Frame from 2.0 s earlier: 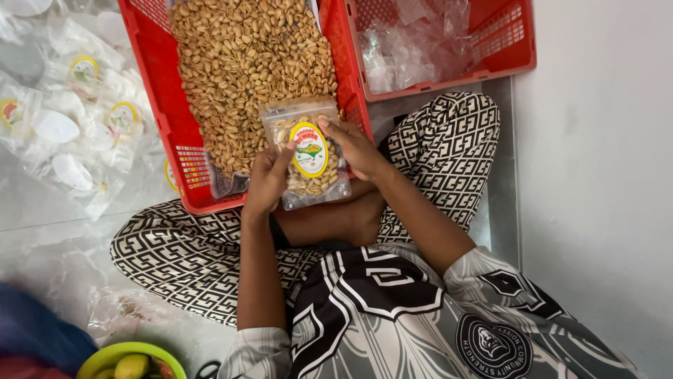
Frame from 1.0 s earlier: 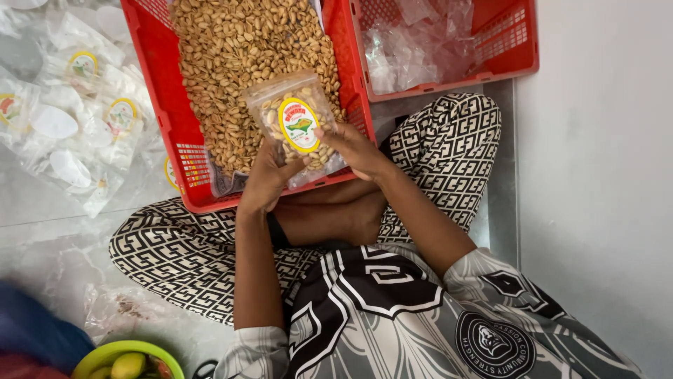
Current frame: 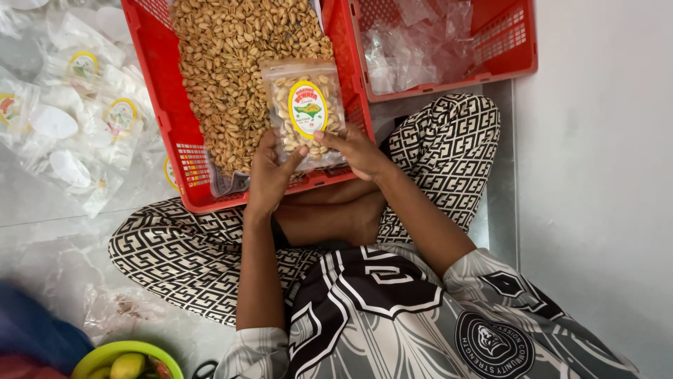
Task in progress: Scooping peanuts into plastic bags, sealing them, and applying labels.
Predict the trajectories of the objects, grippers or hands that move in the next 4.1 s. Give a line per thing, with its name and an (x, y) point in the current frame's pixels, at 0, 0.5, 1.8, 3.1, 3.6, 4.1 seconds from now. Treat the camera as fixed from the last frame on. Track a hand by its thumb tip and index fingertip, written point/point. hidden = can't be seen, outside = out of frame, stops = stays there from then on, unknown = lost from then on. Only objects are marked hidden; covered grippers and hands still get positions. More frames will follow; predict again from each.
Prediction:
clear bag of peanuts with yellow oval label: (306, 114) (302, 118) (304, 129) (309, 150) (309, 161) (303, 155)
left hand: (307, 145)/(295, 127) (316, 148)/(309, 141) (317, 138)/(308, 162) (310, 130)/(307, 150) (296, 129)/(293, 127) (297, 119)/(291, 119)
right hand: (314, 133)/(306, 130) (310, 141)/(302, 133) (316, 135)/(306, 135) (324, 127)/(314, 134) (309, 127)/(308, 124) (292, 119)/(297, 116)

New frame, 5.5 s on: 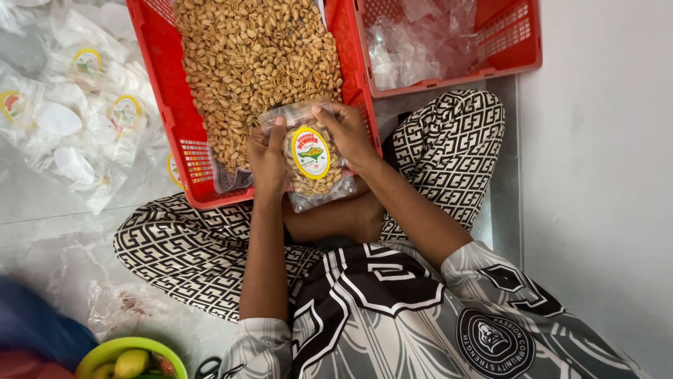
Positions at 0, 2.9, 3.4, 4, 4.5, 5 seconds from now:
clear bag of peanuts with yellow oval label: (308, 155) (298, 119) (297, 118) (298, 123) (292, 131) (295, 125)
right hand: (306, 108)/(305, 119) (311, 128)/(308, 130) (312, 125)/(311, 128) (316, 122)/(303, 128) (303, 131)/(302, 141) (308, 125)/(303, 135)

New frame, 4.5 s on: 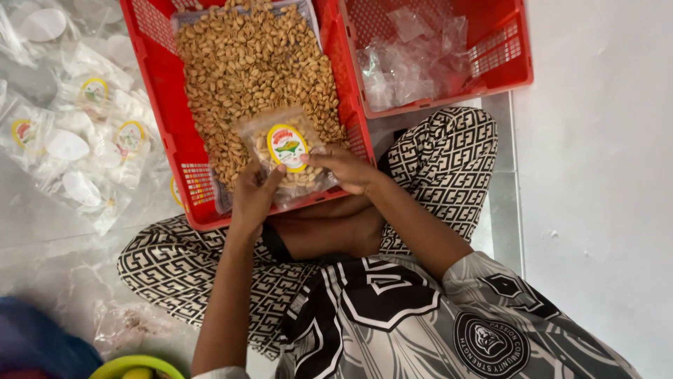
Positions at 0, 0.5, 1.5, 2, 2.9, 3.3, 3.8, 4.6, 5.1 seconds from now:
clear bag of peanuts with yellow oval label: (286, 155) (290, 149) (299, 158) (299, 164) (301, 176) (302, 175) (280, 158) (282, 154) (284, 151)
left hand: (291, 160)/(287, 162) (290, 152)/(289, 148) (306, 162)/(300, 161) (297, 155)/(293, 170) (299, 150)/(298, 174) (306, 166)/(300, 171) (258, 145)/(275, 161) (295, 162)/(283, 147) (295, 166)/(284, 149)
right hand: (298, 154)/(297, 163) (303, 147)/(299, 156) (301, 146)/(297, 155) (299, 145)/(296, 159) (297, 143)/(295, 163) (295, 159)/(291, 157) (292, 181)/(285, 161) (294, 161)/(295, 170) (295, 180)/(286, 160)

